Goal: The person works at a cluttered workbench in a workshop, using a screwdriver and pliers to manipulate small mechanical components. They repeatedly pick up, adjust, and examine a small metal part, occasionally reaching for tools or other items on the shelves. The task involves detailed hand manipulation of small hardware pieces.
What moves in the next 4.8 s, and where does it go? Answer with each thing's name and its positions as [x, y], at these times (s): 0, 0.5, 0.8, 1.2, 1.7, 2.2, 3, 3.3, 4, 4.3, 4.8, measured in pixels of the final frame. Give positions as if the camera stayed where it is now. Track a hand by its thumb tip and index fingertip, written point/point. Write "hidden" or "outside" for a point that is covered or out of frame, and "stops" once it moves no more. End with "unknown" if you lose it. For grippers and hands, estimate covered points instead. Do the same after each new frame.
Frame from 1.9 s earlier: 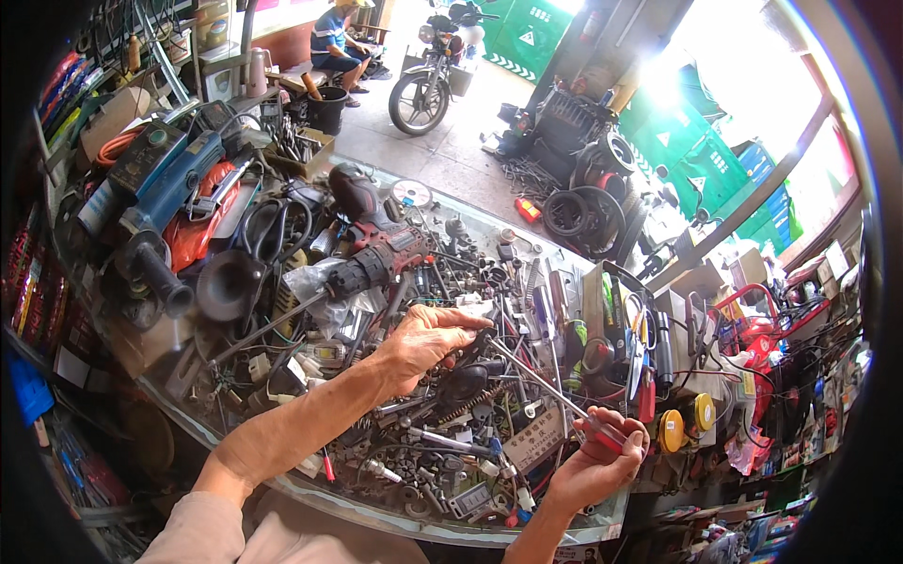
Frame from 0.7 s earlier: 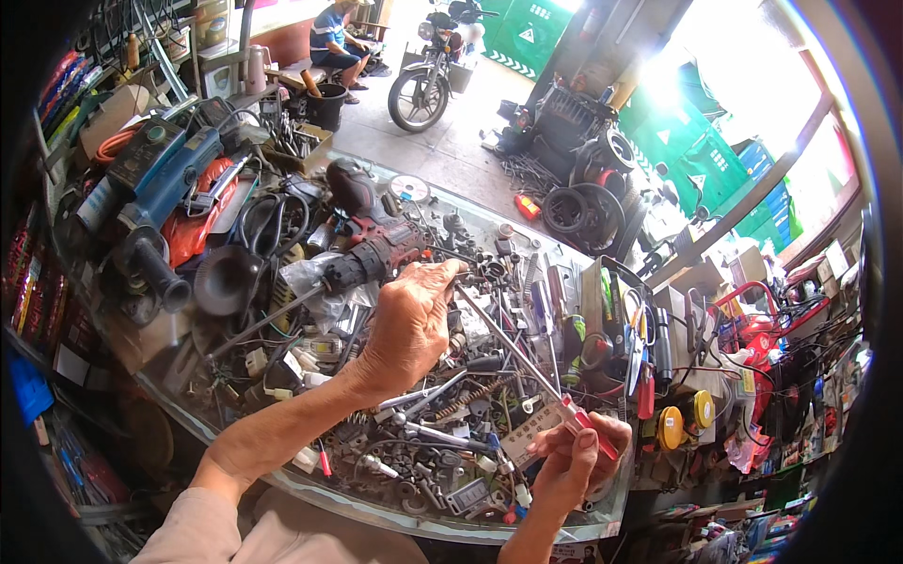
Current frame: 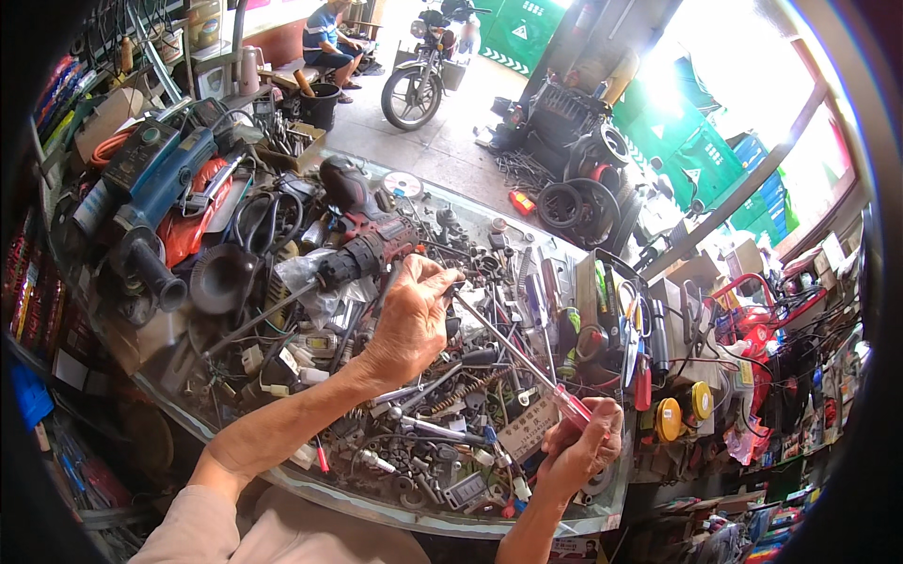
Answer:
long screwdriver with red handle: [536, 372] [536, 371] [534, 375] [531, 375] [513, 393] [513, 389] [518, 382] [524, 376] [527, 376] [521, 374] [518, 373]
left hand: [443, 295]/[458, 274] [437, 298]/[454, 275] [434, 295]/[450, 274] [433, 293]/[447, 272] [429, 300]/[442, 282] [428, 300]/[436, 282] [426, 300]/[434, 282] [424, 303]/[432, 292] [435, 310]/[444, 292] [432, 309]/[442, 290] [427, 305]/[436, 287]
right hand: [606, 406]/[586, 408] [596, 408]/[589, 405] [599, 407]/[588, 404] [592, 413]/[590, 404] [548, 439]/[574, 434] [557, 439]/[569, 429] [584, 423]/[582, 412] [589, 410]/[581, 406] [590, 410]/[592, 404] [589, 412]/[586, 408] [576, 415]/[581, 404]

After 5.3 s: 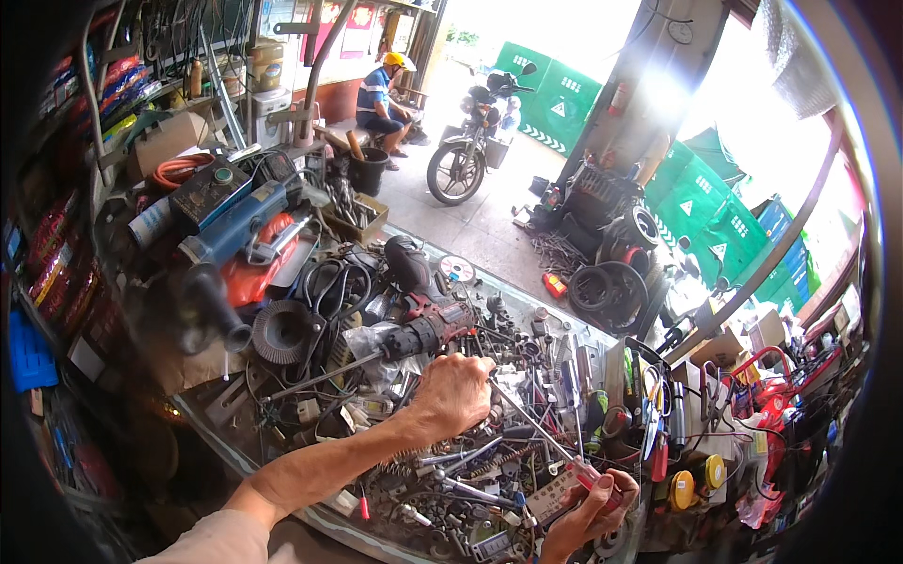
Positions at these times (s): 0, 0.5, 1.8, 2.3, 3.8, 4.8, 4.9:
long screwdriver with red handle: [556, 444] [547, 446] [554, 447] [554, 446] [556, 448] [603, 434] [605, 434]
round black part with mounting bracket: hidden hidden [475, 407] [476, 406] [478, 406] [499, 409] [497, 410]
left hand: [476, 383]/[487, 369] [472, 381]/[480, 366] [476, 375]/[483, 360] [478, 376]/[484, 360] [478, 375]/[484, 360] [495, 380]/[506, 367] [494, 378]/[505, 366]
right hand: [602, 478]/[601, 478] [597, 486]/[603, 478] [597, 485]/[605, 478] [599, 486]/[606, 478] [619, 479]/[609, 476] [670, 454]/[669, 450] [673, 455]/[680, 444]

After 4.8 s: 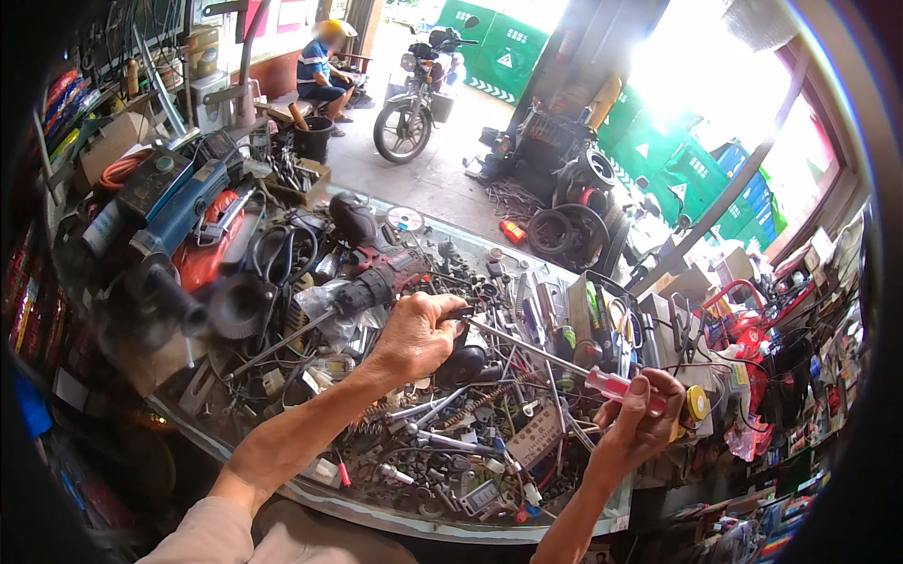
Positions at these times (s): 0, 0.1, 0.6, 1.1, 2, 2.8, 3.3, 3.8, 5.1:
long screwdriver with red handle: [573, 368] [574, 367] [567, 367] [618, 408] [509, 400] [506, 403] [507, 404] [505, 403] [545, 397]
round black part with mounting bracket: [463, 354] [462, 355] [466, 354] [470, 361] [480, 411] [473, 416] [473, 417] [471, 416] [480, 405]
left hand: [454, 324]/[464, 310] [452, 323]/[462, 309] [457, 325]/[464, 307] [466, 331]/[474, 313] [490, 385]/[501, 365] [479, 385]/[496, 370] [484, 390]/[495, 373] [484, 389]/[495, 371] [483, 382]/[491, 373]
right hand: [647, 384]/[645, 380] [650, 384]/[655, 373] [646, 394]/[651, 376] [701, 456]/[691, 448] [499, 390]/[510, 388] [494, 389]/[505, 386] [491, 389]/[505, 385] [492, 392]/[504, 384] [534, 386]/[543, 377]

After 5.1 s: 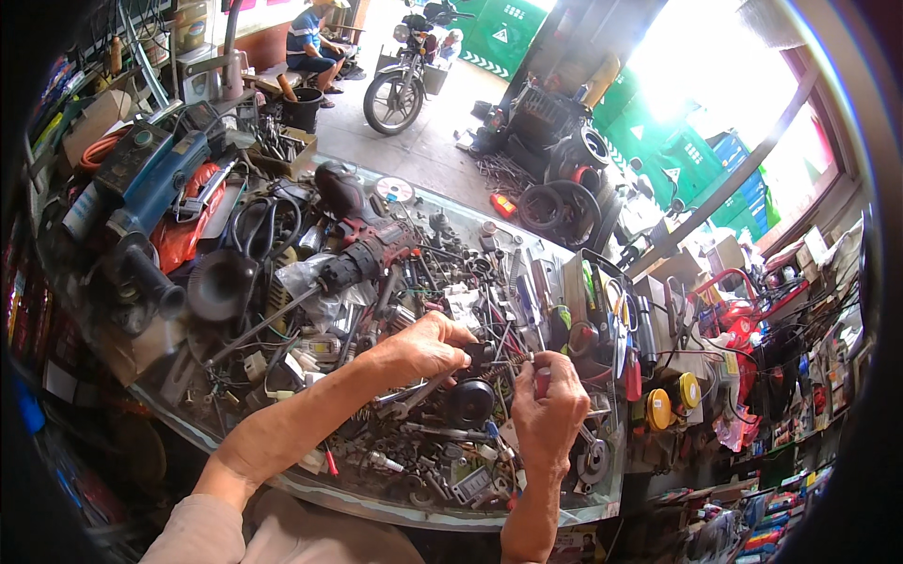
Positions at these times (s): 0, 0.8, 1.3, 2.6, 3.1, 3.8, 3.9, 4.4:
long screwdriver with red handle: [540, 381] [501, 385] [507, 384] [510, 405] [514, 405] [502, 398] [492, 395] [487, 393]
left hand: [475, 364]/[483, 353] [473, 364]/[483, 362] [475, 350]/[483, 351] [503, 371]/[516, 349] [500, 375]/[506, 367] [461, 331]/[458, 337] [464, 337]/[460, 342] [473, 354]/[472, 358]
right hand: [529, 370]/[539, 360] [489, 378]/[498, 365] [494, 375]/[502, 366] [494, 393]/[508, 358] [505, 388]/[511, 365] [491, 392]/[501, 367] [485, 389]/[492, 370] [478, 395]/[485, 365]

